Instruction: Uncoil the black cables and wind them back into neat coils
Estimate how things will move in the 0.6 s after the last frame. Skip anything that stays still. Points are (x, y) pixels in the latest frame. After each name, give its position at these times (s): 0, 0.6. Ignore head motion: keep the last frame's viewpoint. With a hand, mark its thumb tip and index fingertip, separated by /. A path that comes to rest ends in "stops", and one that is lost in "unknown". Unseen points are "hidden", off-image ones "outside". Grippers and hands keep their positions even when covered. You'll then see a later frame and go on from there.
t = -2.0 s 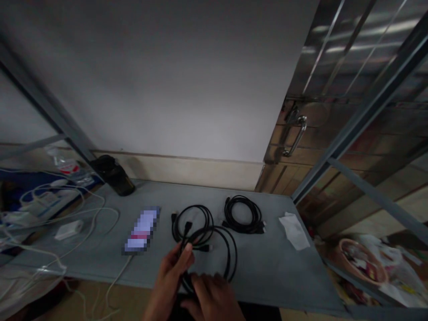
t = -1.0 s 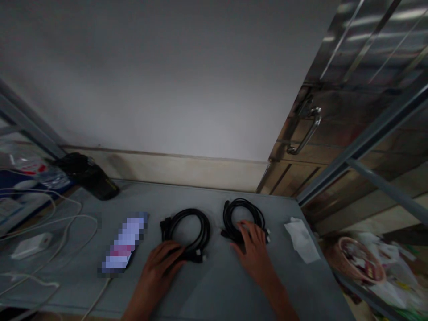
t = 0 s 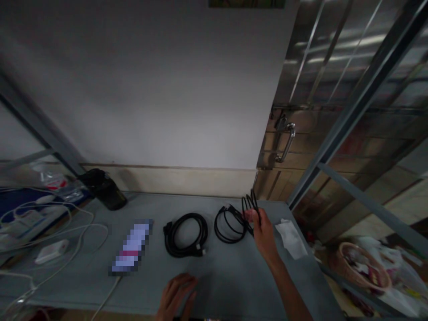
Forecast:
black cable: (246, 216) (253, 204)
left hand: (191, 296)/(198, 282) (222, 271)/(225, 253)
right hand: (253, 211)/(248, 213) (261, 197)/(252, 197)

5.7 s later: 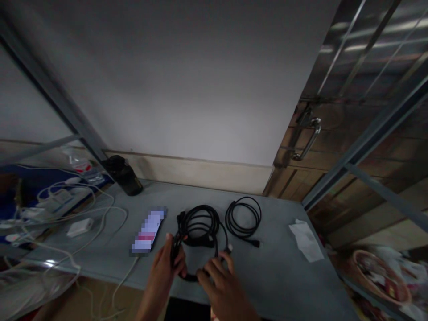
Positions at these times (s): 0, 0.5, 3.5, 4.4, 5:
black cable: (199, 244) (201, 221) (199, 227) hidden hidden
black cable: (243, 218) (243, 213) (230, 280) (202, 223) (251, 233)
left hand: (174, 234)/(183, 250) (185, 226)/(179, 216) (216, 274)/(222, 283) (191, 226)/(183, 213) (231, 238)/(230, 222)
right hand: (200, 279)/(195, 276) (228, 234)/(230, 220) outside/(224, 319) (198, 244)/(196, 236) (257, 260)/(253, 247)

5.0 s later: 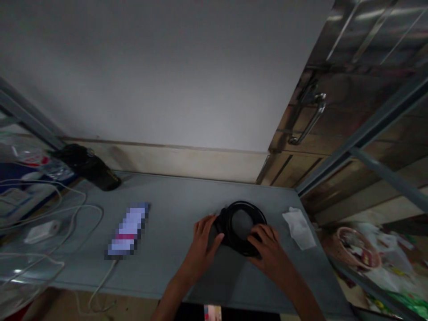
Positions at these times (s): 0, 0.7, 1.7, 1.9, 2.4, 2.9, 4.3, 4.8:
black cable: (242, 226) (244, 224) (244, 224) (244, 224) (250, 214) (266, 209) (239, 312) (247, 289)
left hand: (220, 235)/(219, 218) (166, 246)/(165, 237) (163, 248)/(164, 239) (162, 248)/(164, 239) (161, 248)/(163, 240) (160, 249)/(162, 240) (85, 301)/(110, 278) (147, 291)/(160, 265)
right hand: (249, 253)/(245, 240) (286, 272)/(299, 258) (278, 274)/(290, 259) (248, 263)/(256, 242) (243, 233)/(243, 222) (268, 205)/(266, 210) unknown

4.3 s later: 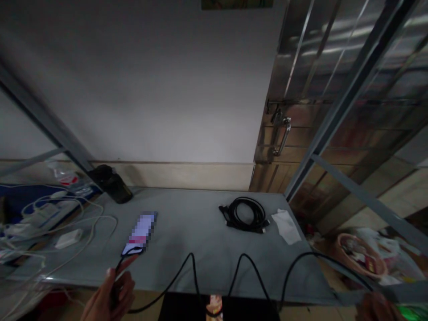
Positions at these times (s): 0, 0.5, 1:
black cable: (231, 285) (236, 266) (198, 257)
left hand: (121, 267)/(132, 262) (161, 264)/(169, 254) (181, 265)/(187, 267)

